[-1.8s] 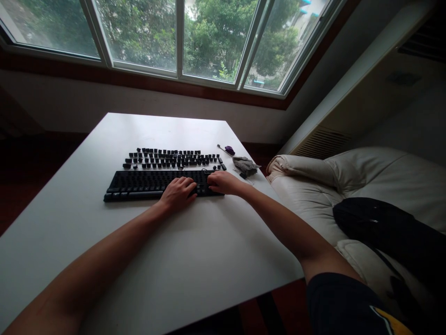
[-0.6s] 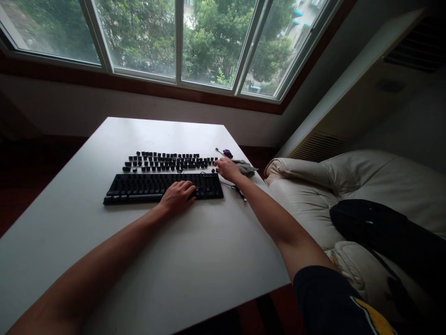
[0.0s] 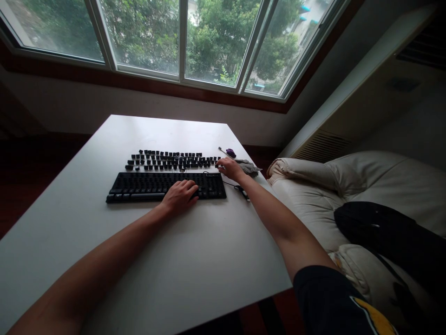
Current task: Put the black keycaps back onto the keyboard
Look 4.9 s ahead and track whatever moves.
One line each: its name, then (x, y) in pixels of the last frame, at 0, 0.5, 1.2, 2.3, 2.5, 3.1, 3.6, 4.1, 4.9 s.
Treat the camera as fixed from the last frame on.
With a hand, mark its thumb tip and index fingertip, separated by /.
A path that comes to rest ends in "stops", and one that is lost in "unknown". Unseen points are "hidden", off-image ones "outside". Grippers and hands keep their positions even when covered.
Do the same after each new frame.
small black keycap: (217, 166) (214, 180) (215, 186) (214, 186) (214, 186) (214, 186) (216, 186) hidden hidden
right hand: (220, 169)/(217, 167) (222, 187)/(218, 185) (219, 190)/(216, 189) (216, 190)/(215, 189) (216, 191)/(215, 190) (217, 191)/(214, 189) (222, 189)/(216, 187) (223, 193)/(215, 190) (228, 174)/(224, 172)

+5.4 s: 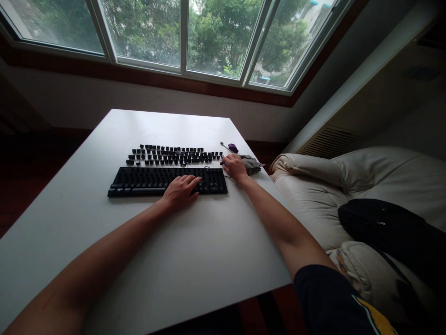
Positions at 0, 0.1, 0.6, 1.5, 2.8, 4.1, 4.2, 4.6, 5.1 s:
small black keycap: (222, 163) (222, 163) (222, 182) (220, 182) (221, 183) hidden hidden hidden hidden
long black keycap: (226, 165) (226, 165) (226, 165) (226, 165) (226, 165) (226, 165) (227, 164) (228, 168) (229, 182)
right hand: (224, 166)/(222, 163) (224, 166)/(223, 164) (224, 186)/(221, 184) (223, 185)/(221, 184) (222, 186)/(221, 185) (228, 164)/(229, 163) (227, 165)/(228, 163) (230, 169)/(227, 164) (232, 183)/(228, 178)

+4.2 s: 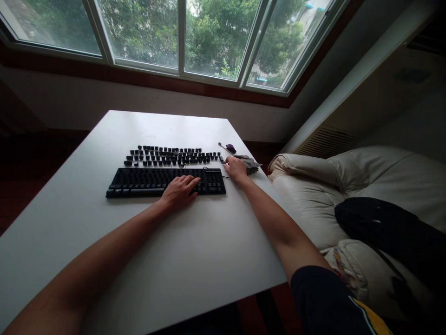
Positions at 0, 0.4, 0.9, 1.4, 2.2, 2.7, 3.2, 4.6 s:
long black keycap: (225, 165) (226, 168) (227, 182) (224, 184) (222, 186) (222, 187) hidden hidden
right hand: (225, 165)/(226, 164) (228, 169)/(225, 164) (230, 183)/(226, 178) (227, 188)/(224, 181) (224, 191)/(219, 183) (224, 193)/(219, 186) (227, 164)/(224, 159) (223, 161)/(219, 157)

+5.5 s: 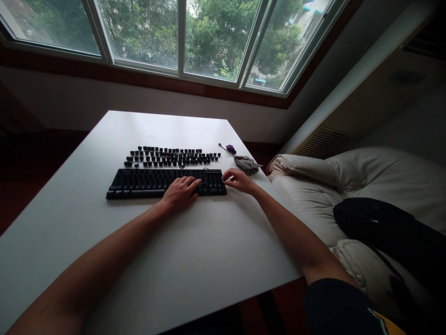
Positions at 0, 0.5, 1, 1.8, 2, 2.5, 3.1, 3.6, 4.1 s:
right hand: (225, 183)/(224, 180) (224, 182)/(221, 182) (224, 179)/(221, 178) (228, 185)/(220, 185) (229, 185)/(221, 181) (226, 185)/(222, 181) (223, 168)/(220, 167) (212, 162)/(209, 160) (211, 163)/(209, 160)

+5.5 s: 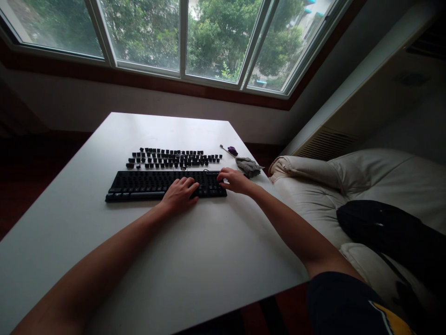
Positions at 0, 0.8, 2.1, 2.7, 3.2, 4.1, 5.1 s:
small black keycap: hidden hidden (207, 161) (212, 177) (212, 177) hidden hidden
small black keycap: hidden hidden hidden hidden hidden (202, 163) (212, 176)
left hand: (197, 197)/(200, 186) (197, 197)/(200, 186) (197, 196)/(199, 186) (197, 197)/(199, 186) (197, 197)/(199, 186) (197, 197)/(199, 186) (180, 210)/(186, 201)
right hand: (221, 184)/(219, 183) (221, 183)/(218, 184) (209, 165)/(208, 163) (217, 184)/(216, 183) (216, 184)/(215, 183) (204, 166)/(203, 162) (215, 181)/(213, 179)

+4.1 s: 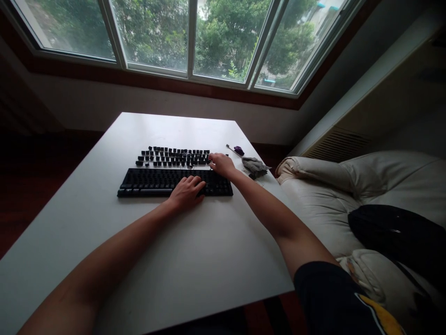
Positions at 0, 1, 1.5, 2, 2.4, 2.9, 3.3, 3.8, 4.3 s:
small black keycap: (209, 162) (219, 175) (216, 178) (215, 176) (215, 177) (215, 176) (213, 177) hidden hidden
left hand: (203, 195)/(206, 184) (188, 207)/(193, 198) (164, 228)/(169, 225) (167, 208)/(172, 208) (171, 189)/(175, 189) (181, 187)/(181, 182) (182, 194)/(183, 184) stops
right hand: (211, 165)/(210, 161) (222, 180)/(220, 178) (220, 184)/(217, 182) (219, 182)/(219, 182) (219, 183)/(219, 182) (219, 182)/(218, 183) (219, 182)/(216, 184) (204, 163)/(204, 160) (203, 163)/(203, 160)

